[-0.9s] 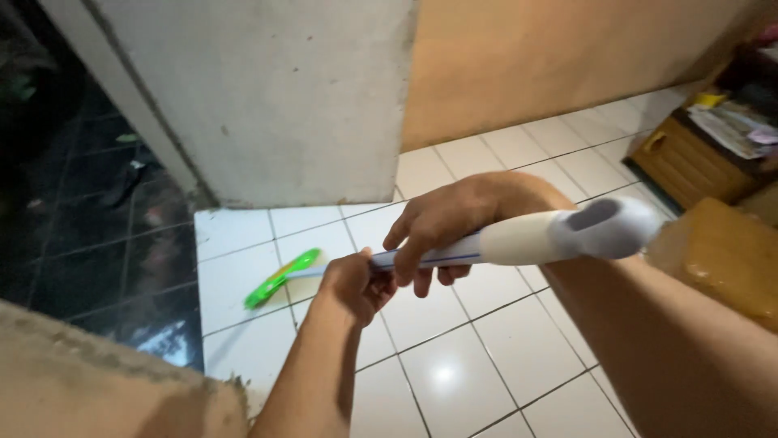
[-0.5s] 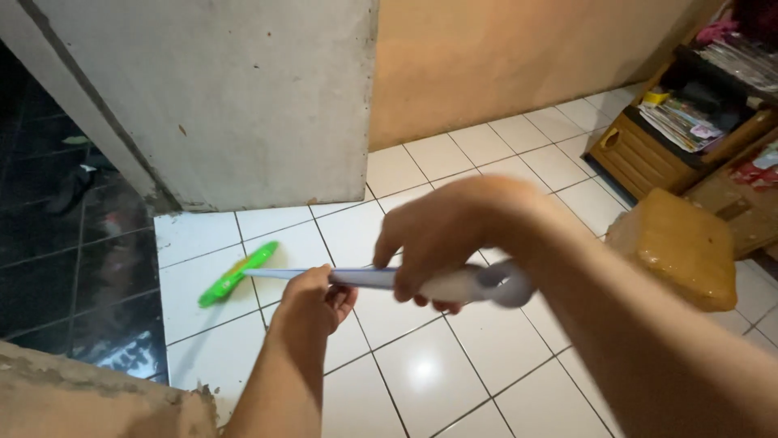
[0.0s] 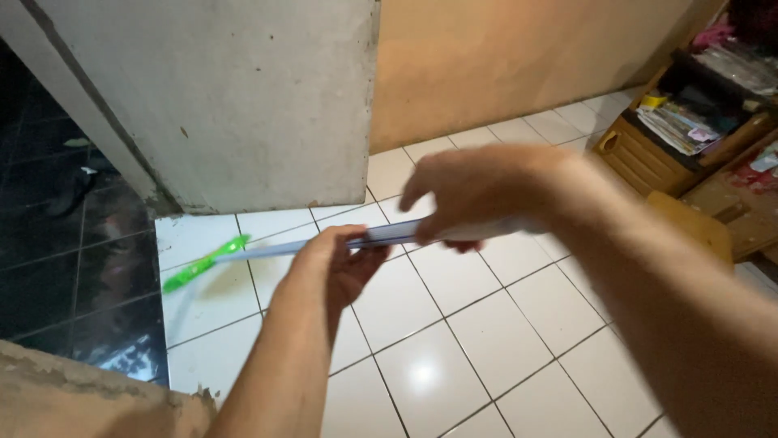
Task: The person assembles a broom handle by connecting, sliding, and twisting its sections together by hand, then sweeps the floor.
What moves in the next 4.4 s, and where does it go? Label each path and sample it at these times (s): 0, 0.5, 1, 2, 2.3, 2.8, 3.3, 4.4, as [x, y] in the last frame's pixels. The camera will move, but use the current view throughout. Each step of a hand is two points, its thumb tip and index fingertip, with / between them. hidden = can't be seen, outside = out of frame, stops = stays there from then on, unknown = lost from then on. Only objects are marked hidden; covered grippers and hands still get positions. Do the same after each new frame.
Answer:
broom with green head and pale blue handle: [292, 248] [283, 261] [228, 214] [180, 186] [158, 207] [92, 161] [157, 177] [91, 179]
left hand: [361, 222]/[362, 229] [361, 254]/[376, 238] [325, 211]/[322, 189] [257, 209]/[266, 195] [230, 254]/[238, 224] [179, 212]/[175, 184] [216, 199]/[205, 210] [198, 192]/[207, 206]
right hand: [431, 236]/[416, 205] [404, 252]/[404, 239] [345, 193]/[338, 183] [273, 207]/[269, 204] [232, 239]/[240, 230] [199, 211]/[195, 197] [235, 200]/[241, 191] [198, 198]/[208, 200]

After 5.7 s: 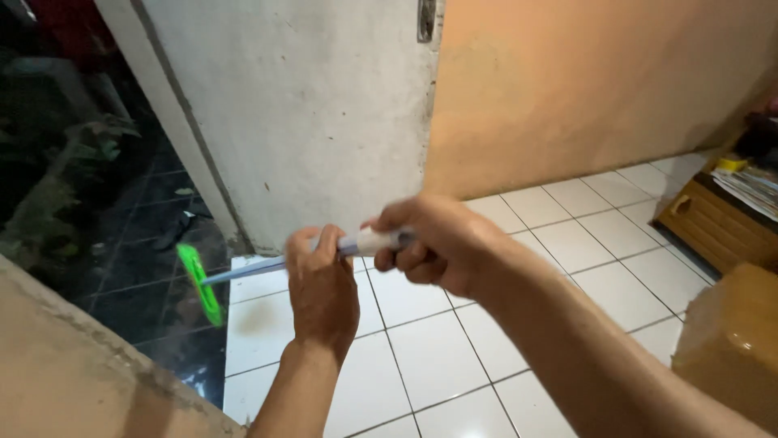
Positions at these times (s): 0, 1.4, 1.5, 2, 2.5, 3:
broom with green head and pale blue handle: [270, 265] [416, 249] [418, 254] [423, 270] [429, 271] [437, 269]
left hand: [342, 248]/[343, 243] [408, 174]/[396, 154] [408, 184]/[394, 168] [416, 218]/[401, 212] [427, 226]/[411, 228] [435, 226]/[420, 226]
right hand: [387, 220]/[374, 231] [651, 198]/[562, 204] [655, 201]/[565, 209] [666, 222]/[576, 223] [677, 228]/[587, 229] [685, 228]/[594, 227]

